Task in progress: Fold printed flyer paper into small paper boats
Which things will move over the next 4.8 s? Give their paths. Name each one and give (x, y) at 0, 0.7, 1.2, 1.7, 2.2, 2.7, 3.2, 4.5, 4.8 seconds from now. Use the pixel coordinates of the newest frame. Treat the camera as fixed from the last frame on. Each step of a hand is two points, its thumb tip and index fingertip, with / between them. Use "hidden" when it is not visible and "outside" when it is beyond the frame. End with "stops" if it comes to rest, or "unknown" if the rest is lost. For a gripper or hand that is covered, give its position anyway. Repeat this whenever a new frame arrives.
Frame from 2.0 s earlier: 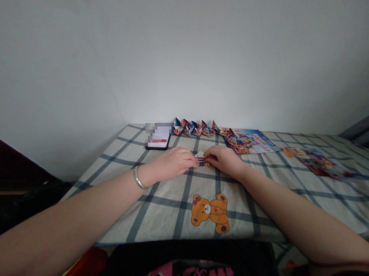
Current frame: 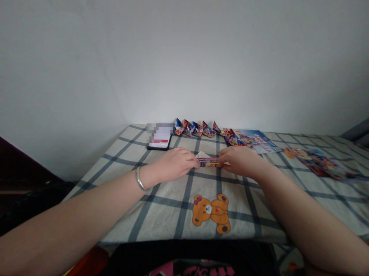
partly folded printed flyer: (205, 160) (206, 160) (203, 158) (200, 158) (199, 158) (197, 158) (197, 158) (201, 158) (201, 158)
left hand: (192, 167)/(198, 168) (191, 167)/(198, 168) (191, 166)/(199, 165) (189, 166)/(195, 166) (185, 166)/(188, 168) (182, 167)/(183, 171) (184, 167)/(181, 171) (192, 164)/(195, 160) (193, 164)/(195, 160)
right hand: (223, 165)/(221, 167) (229, 164)/(224, 167) (213, 161)/(209, 163) (210, 163)/(205, 166) (210, 164)/(206, 166) (210, 164)/(206, 166) (210, 164)/(206, 166) (212, 161)/(205, 161) (213, 161)/(205, 161)

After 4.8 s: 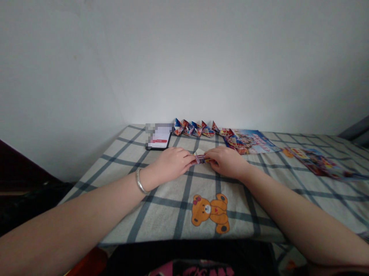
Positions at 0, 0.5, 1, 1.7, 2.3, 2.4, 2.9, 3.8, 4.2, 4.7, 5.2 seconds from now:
left hand: (192, 164)/(194, 160) (193, 164)/(195, 159) (192, 163)/(195, 158) (192, 164)/(194, 163) (193, 163)/(195, 152) (192, 163)/(196, 154) (193, 164)/(202, 157) (190, 164)/(195, 159) (190, 162)/(192, 155) (192, 164)/(196, 154) (191, 162)/(197, 157)
right hand: (212, 162)/(204, 161) (211, 161)/(204, 161) (211, 161)/(204, 160) (207, 161)/(203, 159) (205, 164)/(202, 161) (205, 162)/(202, 156) (210, 152)/(208, 147) (210, 162)/(206, 164) (207, 164)/(204, 161) (202, 168)/(199, 162) (201, 167)/(199, 168)

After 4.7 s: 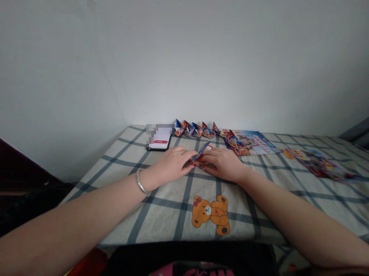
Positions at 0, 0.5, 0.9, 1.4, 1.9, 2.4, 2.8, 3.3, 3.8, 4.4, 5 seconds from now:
left hand: (192, 165)/(196, 155) (192, 163)/(197, 157) (193, 169)/(194, 169) (193, 170)/(196, 172) (194, 171)/(199, 170) (195, 172)/(199, 171) (192, 172)/(196, 173) (194, 173)/(197, 172) (195, 173)/(197, 172) (194, 171)/(198, 172) (193, 170)/(197, 172)
right hand: (203, 169)/(200, 162) (201, 168)/(200, 169) (205, 168)/(203, 169) (202, 167)/(202, 168) (201, 166)/(201, 167) (202, 165)/(202, 165) (202, 164)/(201, 164) (203, 166)/(197, 152) (203, 165)/(195, 149) (207, 163)/(197, 148) (208, 163)/(196, 150)

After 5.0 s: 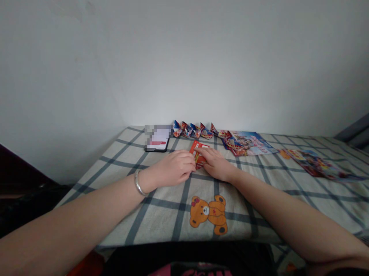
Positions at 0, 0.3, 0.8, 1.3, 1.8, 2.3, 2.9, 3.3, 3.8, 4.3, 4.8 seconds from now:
partly folded printed flyer: (198, 155) (198, 155) (196, 154) (196, 154) (195, 155) (197, 154) (196, 164) (196, 164) (197, 163) (198, 161) (200, 161)
left hand: (191, 171)/(195, 173) (189, 172)/(193, 175) (190, 170)/(195, 166) (190, 167)/(191, 165) (190, 166)/(189, 166) (190, 167)/(195, 161) (193, 169)/(200, 159) (193, 170)/(200, 160) (191, 167)/(196, 155) (190, 171)/(192, 161) (189, 167)/(192, 162)
right hand: (206, 163)/(194, 151) (206, 163)/(195, 150) (201, 167)/(193, 155) (203, 168)/(196, 161) (205, 168)/(197, 161) (205, 164)/(199, 162) (201, 162)/(200, 159) (202, 161)/(201, 159) (205, 158)/(202, 154) (208, 156)/(204, 153) (207, 156)/(205, 156)

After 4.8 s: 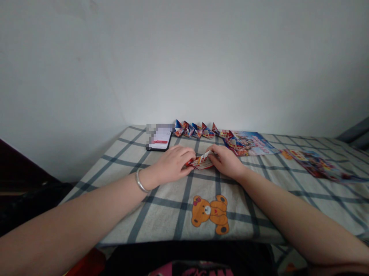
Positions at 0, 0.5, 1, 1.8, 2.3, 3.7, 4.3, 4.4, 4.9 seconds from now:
left hand: (191, 167)/(194, 162) (191, 167)/(192, 158) (191, 164)/(190, 163) (190, 162)/(190, 161) (191, 164)/(189, 163) (188, 158)/(188, 159) (188, 160)/(184, 155) stops
right hand: (209, 155)/(207, 156) (212, 162)/(207, 161) (212, 165)/(205, 162) (211, 164)/(204, 167) (209, 161)/(204, 163) (208, 159)/(207, 158) stops

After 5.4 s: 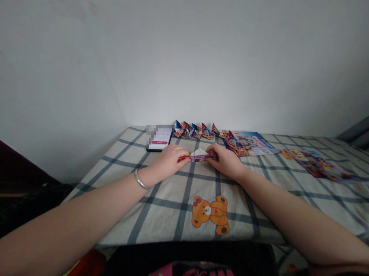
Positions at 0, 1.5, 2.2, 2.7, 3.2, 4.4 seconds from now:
partly folded printed flyer: (199, 156) (199, 154) (202, 155) (207, 154) (200, 158) (196, 158)
left hand: (190, 160)/(186, 161) (187, 163)/(196, 160) (188, 162)/(199, 161) (187, 162)/(203, 155) (186, 159)/(192, 157) (186, 165)/(191, 163)
right hand: (208, 159)/(207, 153) (209, 157)/(206, 153) (207, 160)/(202, 155) (209, 156)/(207, 152) (207, 157)/(203, 158) (211, 160)/(205, 163)

